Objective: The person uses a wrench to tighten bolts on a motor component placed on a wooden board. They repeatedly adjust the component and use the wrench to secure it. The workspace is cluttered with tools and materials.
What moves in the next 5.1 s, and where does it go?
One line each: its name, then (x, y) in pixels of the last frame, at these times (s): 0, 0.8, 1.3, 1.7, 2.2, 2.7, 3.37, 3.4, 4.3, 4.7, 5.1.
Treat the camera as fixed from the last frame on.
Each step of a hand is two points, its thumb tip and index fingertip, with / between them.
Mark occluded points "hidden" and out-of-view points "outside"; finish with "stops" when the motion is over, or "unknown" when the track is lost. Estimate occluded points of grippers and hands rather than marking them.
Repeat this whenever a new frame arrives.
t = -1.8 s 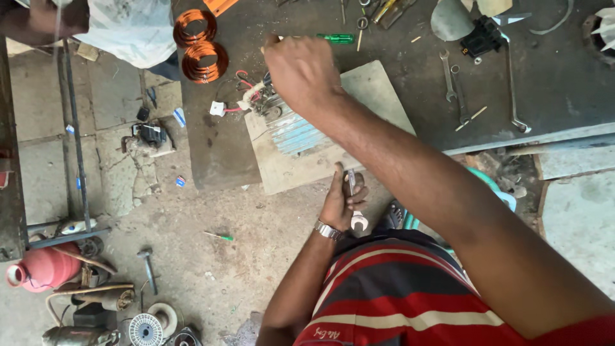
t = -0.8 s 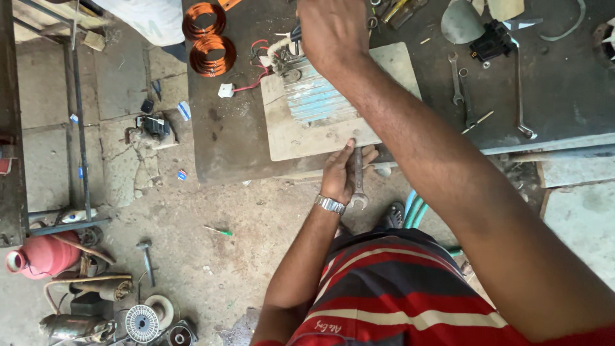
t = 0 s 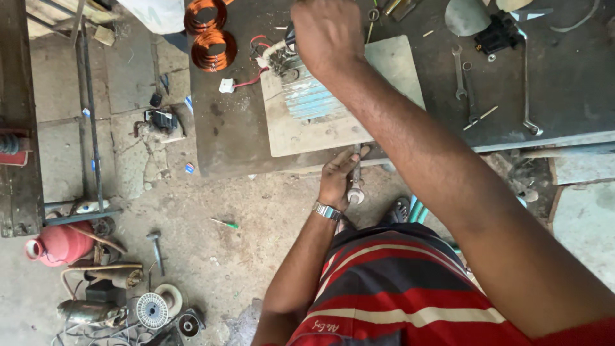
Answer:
blue finned motor bolted to wooden board: (316, 97) (316, 111) (332, 102) (328, 99) (335, 98) (335, 98) (332, 100) (332, 100) (341, 96) (340, 94) (343, 89)
large open-end wrench: (357, 172) (372, 177) stops
long offset ring wrench: (526, 82) (526, 82) (526, 82) (543, 87) (437, 169) (395, 151) (390, 155) (390, 155) (431, 194) (430, 195) (429, 182)
left hand: (358, 153)/(362, 142) (339, 146)/(355, 159) (343, 153)/(360, 162) (346, 150)/(354, 169) (349, 160)/(344, 151) (356, 149)/(348, 133) (353, 151)/(356, 123) (353, 151)/(356, 123) (353, 147)/(360, 131) (355, 145)/(362, 129) (357, 139)/(358, 128)
right hand: (305, 14)/(303, 15) (300, 84)/(289, 40) (541, 140)/(553, 132) (520, 114)/(537, 104) (423, 192)/(419, 175) (396, 174)/(400, 164) (384, 173)/(387, 161) (383, 173)/(386, 162) (422, 190)/(418, 178) (429, 189)/(409, 185) (423, 193)/(421, 167)

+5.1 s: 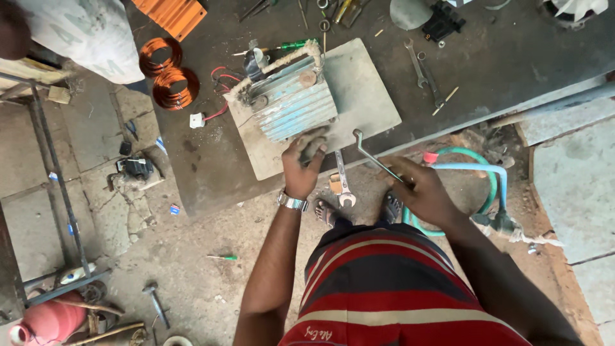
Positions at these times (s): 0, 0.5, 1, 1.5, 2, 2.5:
long offset ring wrench: (386, 169) (344, 177) (320, 204) (326, 208) (332, 207) (333, 211)
left hand: (323, 146)/(322, 136) (330, 168)/(339, 166) (307, 188)/(314, 187) (329, 196)/(321, 166) (333, 190)/(325, 162) (333, 189)/(320, 163)
right hand: (390, 182)/(383, 160) (351, 191)/(351, 162) (360, 179)/(361, 158) (352, 178)/(351, 164) (369, 140)/(371, 131) (334, 104)/(329, 66)

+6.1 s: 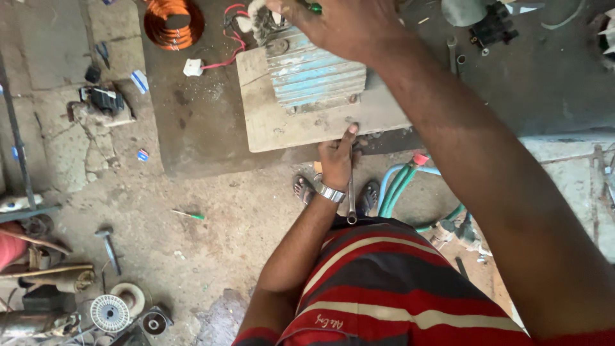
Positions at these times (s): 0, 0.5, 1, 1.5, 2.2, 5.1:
blue finned motor bolted to wooden board: (319, 77) (319, 73) (318, 67) (309, 66) (312, 72) (315, 69)
large open-end wrench: hidden hidden hidden (479, 194) (506, 94) hidden
long offset ring wrench: (351, 183) (351, 182) (347, 181) (343, 191) (350, 192) (286, 204)
left hand: (356, 120)/(360, 125) (354, 121)/(355, 124) (344, 117)/(348, 118) (339, 127)/(346, 134) (342, 126)/(347, 128) (307, 116)/(312, 115)

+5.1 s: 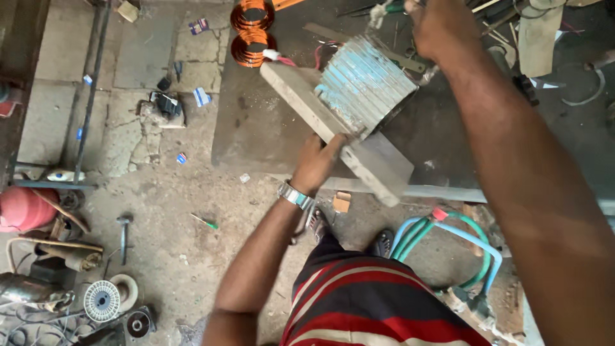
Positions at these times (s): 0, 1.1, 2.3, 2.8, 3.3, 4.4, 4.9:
blue finned motor bolted to wooden board: (357, 98) (434, 140) (425, 117) (426, 111) (426, 111) (430, 111) (440, 102)
long offset ring wrench: (307, 210) hidden (353, 180) (343, 203) (364, 193) (352, 145) (371, 150)
left hand: (343, 135)/(347, 137) (427, 158)/(397, 134) (373, 175)/(375, 139) (348, 178)/(358, 169) (347, 126)/(349, 92) (370, 127)/(379, 110) (399, 135)/(392, 99)

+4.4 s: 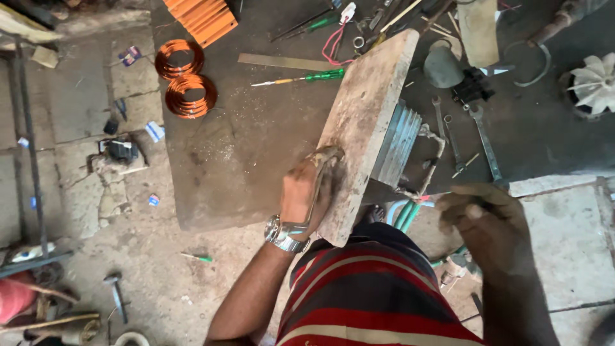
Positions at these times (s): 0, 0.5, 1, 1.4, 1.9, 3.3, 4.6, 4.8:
blue finned motor bolted to wooden board: (382, 142) (390, 140) (395, 140) (394, 139) (395, 143) (398, 140) stops
large open-end wrench: (487, 146) (487, 146) (487, 146) (495, 143) (454, 168) (401, 211) (422, 136) (421, 139)
long offset ring wrench: (314, 194) (333, 207) (321, 220) (320, 218) (315, 214) (323, 225) stops
left hand: (328, 170)/(332, 152) (357, 182)/(341, 147) (359, 198)/(341, 157) (360, 196)/(344, 158) (355, 197)/(343, 160) (358, 193)/(346, 161) (354, 180)/(342, 159) (353, 181)/(343, 159)
right hand: (471, 209)/(457, 187) (505, 179)/(496, 168) (496, 165)/(509, 156) (492, 179)/(502, 164) (493, 168)/(483, 165) (379, 251)/(390, 233) (408, 133)/(393, 146) (404, 141)/(391, 152)

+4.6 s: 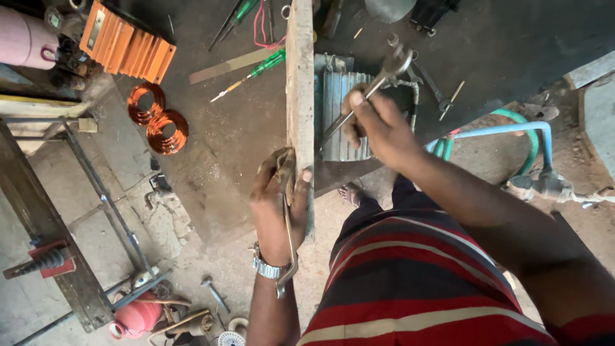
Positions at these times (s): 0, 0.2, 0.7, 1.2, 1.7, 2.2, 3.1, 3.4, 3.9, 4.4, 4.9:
large open-end wrench: (363, 98) (366, 100) (359, 94) (351, 89) (335, 217) (354, 80) (367, 89) (371, 92) (361, 86) (395, 109) (360, 80)
right hand: (354, 97)/(347, 115) (355, 106)/(350, 120) (344, 178)/(346, 174) (339, 100)/(335, 110) (337, 234)/(331, 214) (344, 92)/(340, 108) (352, 212)/(361, 204) (366, 90)/(356, 102) (340, 110)/(336, 113) (373, 123)/(363, 128) (341, 100)/(337, 113)

